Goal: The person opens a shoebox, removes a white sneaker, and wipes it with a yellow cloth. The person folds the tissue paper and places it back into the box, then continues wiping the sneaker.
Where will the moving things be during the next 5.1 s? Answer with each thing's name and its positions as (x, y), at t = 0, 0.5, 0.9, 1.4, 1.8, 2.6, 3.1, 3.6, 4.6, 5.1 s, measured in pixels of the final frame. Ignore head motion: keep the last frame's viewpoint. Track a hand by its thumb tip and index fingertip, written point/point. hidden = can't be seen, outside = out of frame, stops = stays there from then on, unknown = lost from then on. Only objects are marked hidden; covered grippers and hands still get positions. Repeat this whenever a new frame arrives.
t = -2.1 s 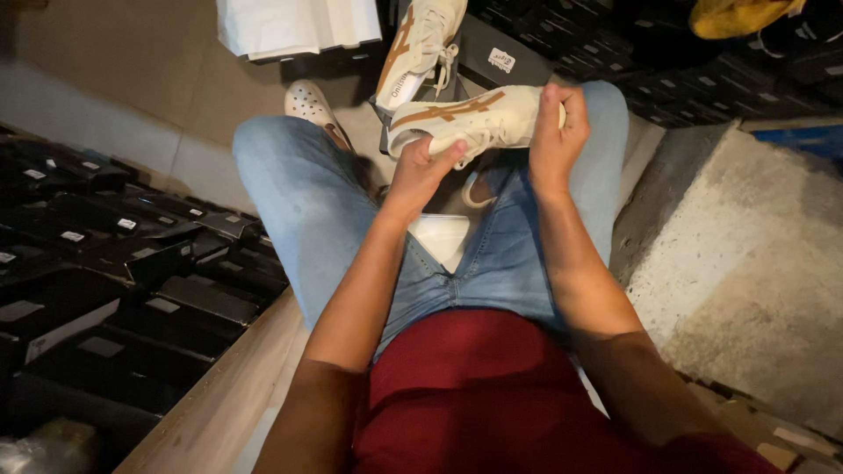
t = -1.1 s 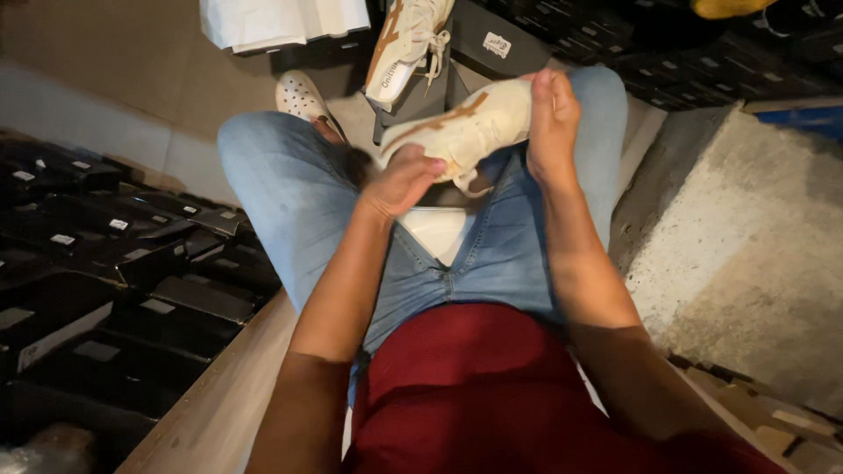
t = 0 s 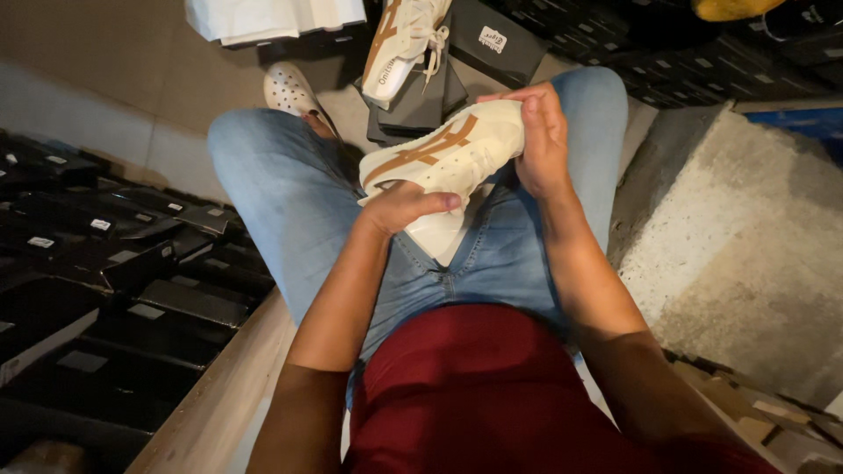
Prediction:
white sneaker with tan stripes: (450, 153) (446, 148) (446, 141) (458, 139) (466, 116) (460, 131) (464, 124) (465, 125) (443, 130) (463, 117)
left hand: (458, 206)/(465, 179) (457, 171)/(472, 156) (428, 167)/(466, 160) (428, 140)/(480, 118) (453, 146)/(415, 160) (471, 168)/(465, 140) (471, 153)/(470, 125) (460, 141)/(444, 111) (450, 143)/(428, 111) (443, 133)/(445, 121)
right hand: (531, 107)/(513, 110) (522, 95)/(501, 106) (531, 96)/(504, 103) (529, 79)/(507, 93) (565, 75)/(536, 86) (523, 104)/(520, 86) (524, 97)/(524, 95) (529, 103)/(528, 103) (482, 120)/(485, 119) (524, 92)/(524, 96)

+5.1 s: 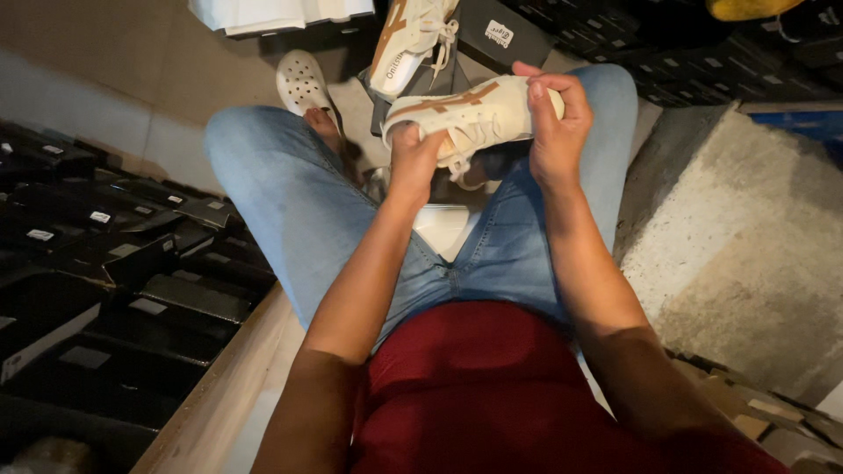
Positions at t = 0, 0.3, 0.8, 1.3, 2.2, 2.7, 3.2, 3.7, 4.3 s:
white sneaker with tan stripes: (472, 116) (483, 112) (472, 118) (469, 128) (445, 104) (458, 88) (519, 98) (518, 102) (499, 126)
yellow cloth: (751, 8) (751, 8) (751, 8) (751, 8) outside outside (651, 52) (690, 47) (559, 57)
left hand: (450, 131)/(453, 119) (443, 115)/(469, 119) (454, 127)/(473, 120) (474, 155)/(472, 141) (371, 135)/(442, 88) (363, 143)/(433, 72) (473, 179)/(533, 110) (515, 228)/(522, 74) (506, 218)/(516, 107)
right hand: (536, 92)/(535, 96) (557, 81)/(556, 88) (552, 94)/(542, 98) (568, 99)/(545, 82) outside outside (603, 90)/(621, 67) (624, 98)/(642, 51) (534, 61)/(516, 56)

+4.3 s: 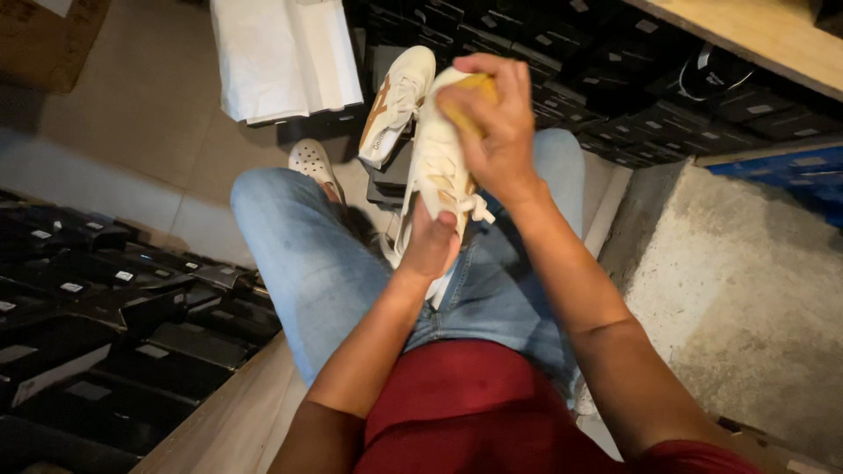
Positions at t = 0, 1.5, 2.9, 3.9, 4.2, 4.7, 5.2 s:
white sneaker with tan stripes: (441, 161) (408, 152) (407, 141) (388, 101) (418, 109) (480, 119) (421, 138)
yellow cloth: (468, 103) (492, 92) (469, 149) (468, 191) (497, 138) (506, 137) (514, 137)
left hand: (447, 224)/(461, 151) (440, 230)/(433, 166) (305, 165)/(393, 114) (275, 126)/(376, 60) (314, 113)/(413, 65) (397, 122)/(478, 110) (436, 174)/(430, 167)
right hand: (454, 109)/(441, 106) (493, 121)/(474, 95) (464, 168)/(457, 144) (469, 203)/(446, 190) (521, 140)/(500, 100) (528, 117)/(484, 102) (511, 137)/(549, 95)

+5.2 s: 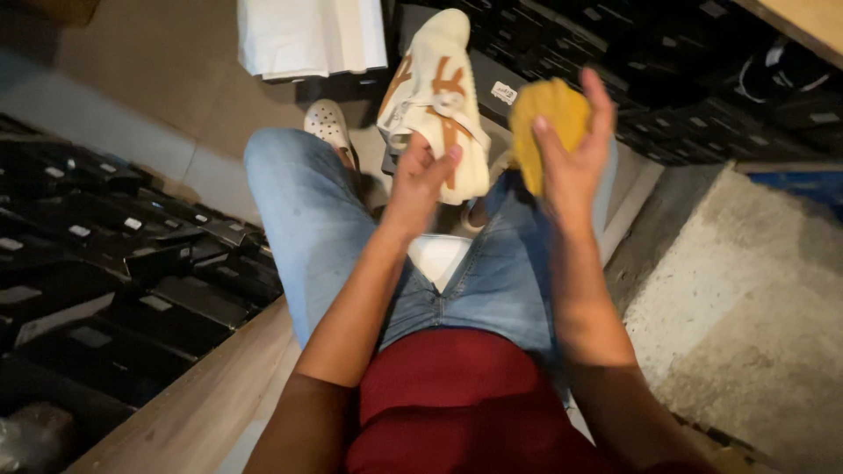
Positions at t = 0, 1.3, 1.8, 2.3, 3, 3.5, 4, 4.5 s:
white sneaker with tan stripes: (445, 116) (432, 116) (421, 124) (440, 119) (481, 142) (520, 152) (465, 174) (438, 179)
yellow cloth: (547, 125) (487, 193) (495, 184) (529, 158) (541, 161) (567, 174) (545, 131) (490, 197)
left hand: (457, 157)/(451, 148) (440, 143)/(452, 153) (432, 137)/(427, 124) (489, 174)/(473, 174) (464, 130)/(476, 130) (493, 159)/(511, 131) (465, 167)/(471, 151) (431, 148)/(435, 167)
right hand: (543, 125)/(592, 83) (485, 197)/(481, 159) (502, 200)/(494, 169) (525, 139)/(534, 123) (534, 194)/(559, 145) (520, 202)/(557, 125) (554, 135)/(585, 81) (490, 203)/(481, 178)

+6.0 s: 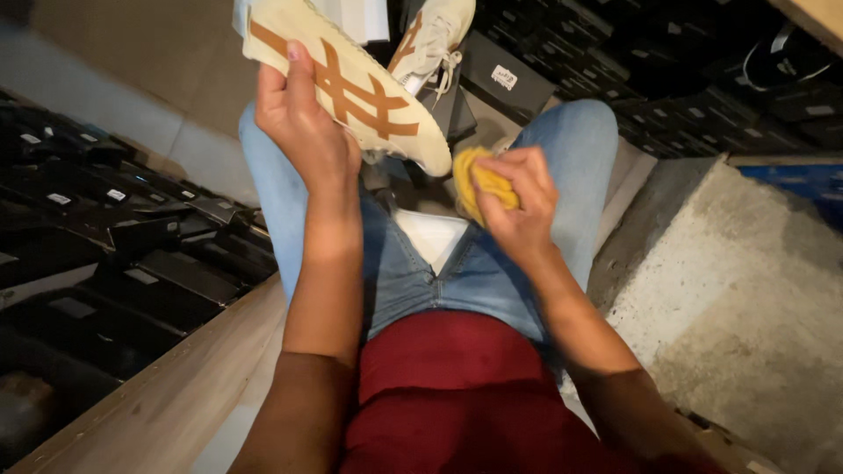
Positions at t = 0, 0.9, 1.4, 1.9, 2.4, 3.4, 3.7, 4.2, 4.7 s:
white sneaker with tan stripes: (345, 86) (468, 79) (435, 56) (424, 55) (427, 55) (481, 92) (484, 95) (465, 87) (485, 74)
yellow cloth: (481, 182) (512, 142) (489, 145) (464, 132) (473, 131) (537, 62) (536, 81) (500, 108) (523, 91)
left hand: (293, 58)/(305, 98) (457, 143)/(409, 91) (453, 134)/(380, 74) (412, 138)/(372, 74) (412, 124)/(375, 70) (474, 176)/(439, 110) (473, 178)/(440, 111) (463, 168)/(426, 102) (478, 168)/(438, 90)
right hand: (481, 183)/(484, 168) (532, 123)/(534, 99) (478, 148)/(498, 124) (463, 137)/(460, 118) (470, 125)/(469, 115) (536, 48)/(546, 54) (535, 64)/(541, 76) (494, 94)/(509, 107) (526, 94)/(525, 73)

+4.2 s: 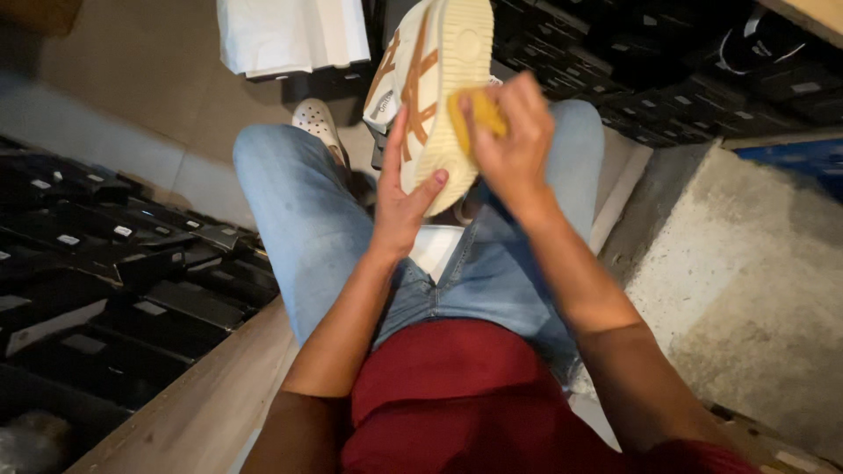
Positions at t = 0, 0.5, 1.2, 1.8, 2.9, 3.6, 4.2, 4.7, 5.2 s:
white sneaker with tan stripes: (441, 99) (458, 85) (401, 66) (400, 67) (418, 68) (456, 102) (466, 115) (484, 103) (403, 114)
yellow cloth: (477, 116) (496, 98) (430, 183) (460, 131) (502, 105) (521, 81) (542, 79) (535, 128) (488, 177)
left hand: (446, 177)/(406, 117) (462, 176)/(415, 105) (361, 144)/(352, 85) (380, 141)/(348, 81) (430, 164)/(368, 91) (446, 194)/(414, 122) (453, 202)/(438, 134) (414, 161)/(460, 141) (341, 103)/(387, 82)
right hand: (469, 103)/(485, 115) (499, 100)/(496, 80) (429, 189)/(422, 169) (458, 127)/(466, 112) (501, 97)/(503, 91) (523, 67)/(524, 57) (555, 59)/(554, 33) (551, 84)/(541, 63) (451, 211)/(497, 159)

